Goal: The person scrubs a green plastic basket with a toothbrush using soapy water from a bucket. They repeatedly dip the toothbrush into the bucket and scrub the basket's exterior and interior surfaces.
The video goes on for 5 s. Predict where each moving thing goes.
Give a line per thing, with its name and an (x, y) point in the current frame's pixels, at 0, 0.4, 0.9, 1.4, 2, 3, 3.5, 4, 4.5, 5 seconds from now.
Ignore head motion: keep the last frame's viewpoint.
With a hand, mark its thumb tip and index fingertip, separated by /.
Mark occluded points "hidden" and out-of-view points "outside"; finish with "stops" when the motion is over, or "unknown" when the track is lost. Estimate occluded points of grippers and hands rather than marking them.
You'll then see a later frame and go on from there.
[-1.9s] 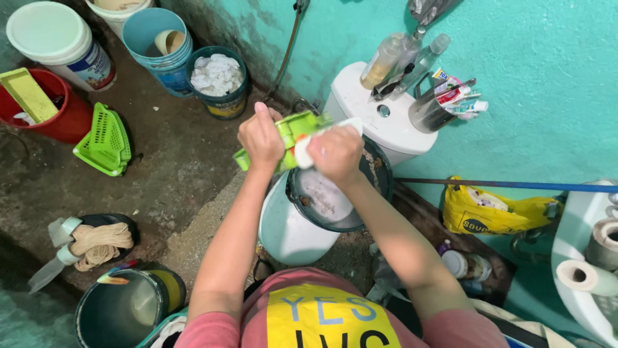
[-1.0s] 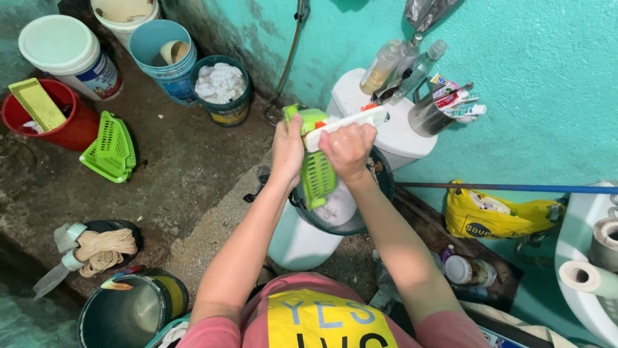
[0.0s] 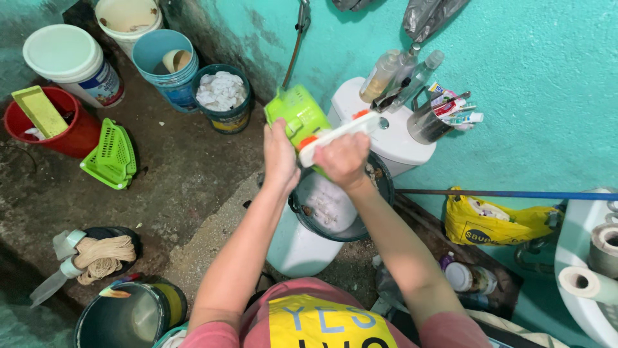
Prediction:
green triangular plastic basket: (301, 126) (307, 124) (305, 162) (302, 174) (310, 172) (313, 167) (328, 168) (321, 149) (303, 173) (301, 175)
white scrub brush with orange bristles: (337, 135) (353, 119) (321, 137) (315, 123) (315, 134) (348, 115) (347, 116) (361, 111) (321, 146) (320, 142)
left hand: (278, 119)/(287, 114) (291, 128)/(296, 132) (267, 119)/(297, 134) (285, 118)/(289, 115) (279, 116)/(286, 113) (312, 122)/(310, 110) (276, 95)/(300, 105) (288, 110)/(288, 97) (300, 143)/(302, 144) (293, 129)/(291, 147)
right hand: (326, 137)/(337, 148) (342, 118)/(349, 133) (321, 122)/(330, 136) (322, 113)/(324, 117) (321, 121)/(327, 132) (352, 104)/(354, 121) (320, 129)/(332, 132) (359, 106)/(365, 119) (327, 134)/(330, 142) (325, 135)/(331, 140)

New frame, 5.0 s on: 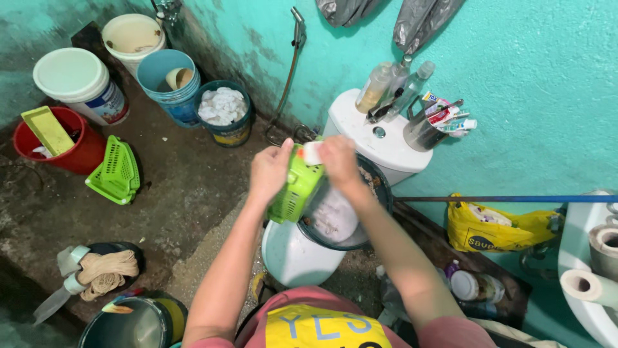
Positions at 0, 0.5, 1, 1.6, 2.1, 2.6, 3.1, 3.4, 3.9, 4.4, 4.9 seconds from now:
green triangular plastic basket: (297, 186) (316, 180) (320, 195) (310, 195) (311, 195) (307, 188) (316, 199) (316, 188) (314, 178) (285, 182) (245, 163)
white scrub brush with orange bristles: (315, 153) (350, 145) (331, 162) (353, 160) (332, 154) (354, 154) (319, 172) (386, 169) (366, 147) (343, 122) (327, 193)
left hand: (289, 141)/(288, 159) (283, 151)/(287, 158) (277, 159)/(281, 165) (254, 169)/(259, 174) (260, 166)/(268, 171) (257, 166)/(262, 171) (273, 173)/(277, 176) (252, 174)/(256, 179) (240, 181)/(245, 180) (273, 163)/(268, 169) (239, 163)/(235, 160)
right hand: (320, 146)/(326, 151) (344, 138)/(348, 146) (324, 165)/(334, 168) (334, 154)/(348, 158) (334, 160)/(340, 157) (336, 155)/(340, 158) (315, 183)/(323, 179) (397, 149)/(391, 158) (379, 141)/(366, 138) (340, 140)/(336, 134) (320, 189)/(320, 194)

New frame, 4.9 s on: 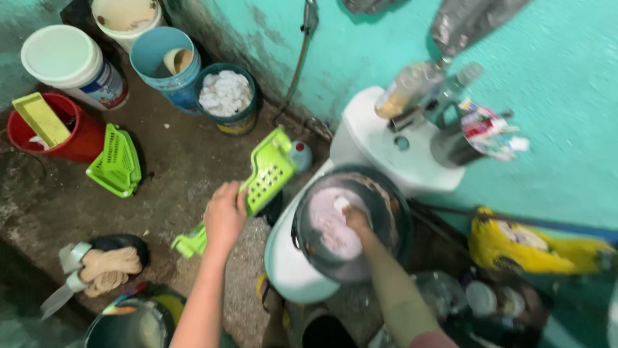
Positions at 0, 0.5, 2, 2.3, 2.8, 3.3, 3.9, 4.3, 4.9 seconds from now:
green triangular plastic basket: (251, 189) (251, 203) (269, 233) (266, 235) (268, 211) (266, 204) (267, 218) (277, 224) (267, 214)
white scrub brush with orange bristles: (344, 206) (332, 215) (333, 135) (332, 137) (318, 150) (342, 157) (330, 173) (331, 156) (325, 178)
left hand: (244, 189)/(239, 185) (238, 202)/(236, 199) (276, 189)/(270, 194) (275, 190)/(270, 194) (269, 183)/(260, 192) (266, 190)/(261, 197) (284, 199)/(275, 204) (284, 203)/(278, 207) (266, 198)/(259, 204)
right hand: (336, 202)/(335, 206) (325, 213)/(328, 216) (307, 171)/(315, 162) (304, 169)/(315, 163) (321, 153)/(326, 146) (337, 163)/(342, 160) (326, 185)/(331, 182) (343, 158)/(347, 153) (325, 182)/(333, 173)

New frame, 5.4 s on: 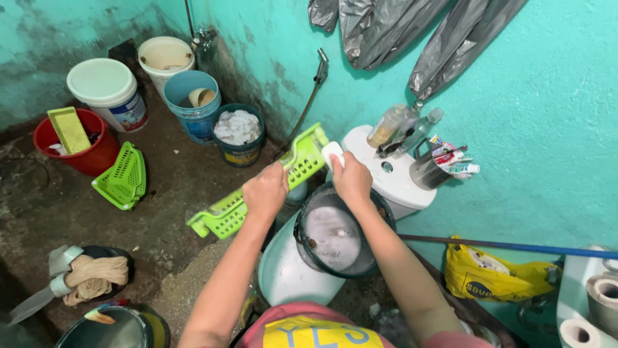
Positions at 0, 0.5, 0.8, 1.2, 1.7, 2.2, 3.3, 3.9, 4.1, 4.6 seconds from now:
green triangular plastic basket: (268, 186) (298, 171) (276, 163) (282, 170) (261, 163) (257, 157) (270, 173) (309, 163) (311, 160) (334, 158)
white scrub brush with orange bristles: (333, 156) (339, 146) (313, 146) (318, 143) (328, 162) (324, 158) (322, 145) (334, 138) (333, 136) (298, 174)
left hand: (286, 166)/(279, 172) (269, 157)/(270, 164) (241, 148)/(244, 166) (255, 158)/(254, 169) (210, 152)/(218, 169) (200, 159)/(217, 151) (225, 169)/(238, 158) (302, 185)/(270, 150) (324, 209)/(299, 158) (295, 197)/(287, 159)
right hand: (331, 153)/(340, 158) (339, 148)/(338, 150) (318, 157)/(322, 155) (319, 150)/(323, 150) (332, 164)/(331, 166) (326, 160)/(321, 162) (325, 156)/(313, 156) (319, 151)/(321, 138) (315, 154)/(320, 142) (297, 178)/(308, 167)

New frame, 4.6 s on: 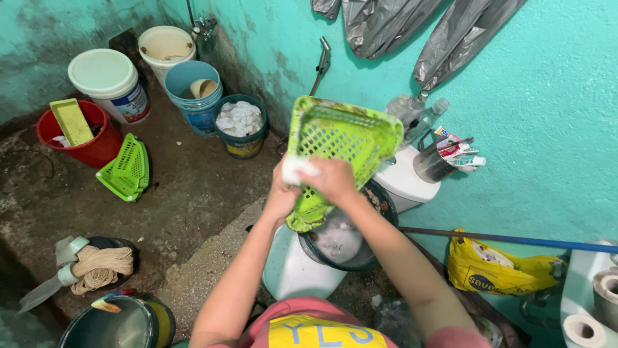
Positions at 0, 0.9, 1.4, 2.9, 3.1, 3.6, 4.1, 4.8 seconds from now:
green triangular plastic basket: (338, 153) (339, 182) (327, 177) (318, 167) (314, 167) (316, 171) (317, 177) (316, 159)
white scrub brush with orange bristles: (301, 169) (340, 122) (338, 123) (346, 128) (338, 125) (340, 134) (338, 131) (359, 143)
left hand: (297, 192)/(290, 153) (297, 206)/(303, 165) (294, 206)/(300, 168) (288, 203)/(297, 166) (287, 204)/(295, 168) (291, 210)/(299, 173) (288, 210)/(298, 175) (282, 201)/(287, 166)
right hand: (301, 173)/(311, 162) (326, 136)/(339, 143) (337, 123)/(346, 134) (350, 119)/(347, 134) (339, 121)/(341, 136) (341, 122)/(346, 142) (333, 124)/(343, 138) (364, 123)/(352, 130)

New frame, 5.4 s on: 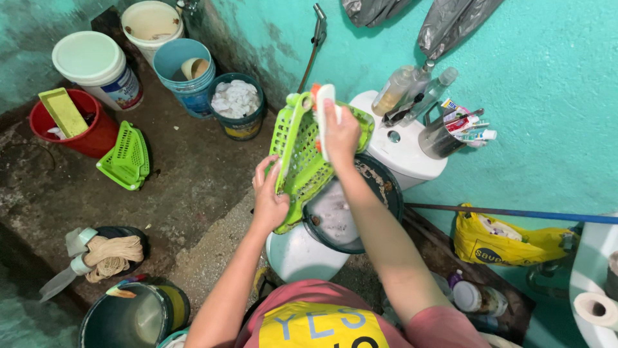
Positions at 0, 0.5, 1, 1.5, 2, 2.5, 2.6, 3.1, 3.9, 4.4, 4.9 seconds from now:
green triangular plastic basket: (311, 155) (304, 153) (306, 150) (309, 152) (319, 156) (321, 157) (309, 154) (310, 157) (334, 167) (340, 163) (320, 167)
white scrub brush with orange bristles: (323, 120) (343, 127) (356, 132) (357, 123) (329, 118) (314, 157) (318, 166) (334, 154) (307, 138) (284, 160) (328, 124)
left hand: (280, 198)/(281, 163) (277, 198)/(275, 162) (276, 201)/(276, 165) (279, 200)/(275, 162) (286, 198)/(285, 160) (291, 188)/(300, 152) (297, 191)/(305, 156) (271, 183)/(256, 146) (288, 182)/(279, 162) (285, 183)/(265, 157) (282, 183)/(260, 152)
right hand: (336, 103)/(334, 116) (349, 105)/(343, 110) (360, 99)/(354, 106) (356, 104)/(356, 116) (337, 107)/(336, 120) (298, 140)/(303, 139) (310, 135)/(312, 133) (335, 119)/(329, 130) (308, 139)/(316, 145) (298, 152)/(304, 152) (329, 128)/(329, 139)

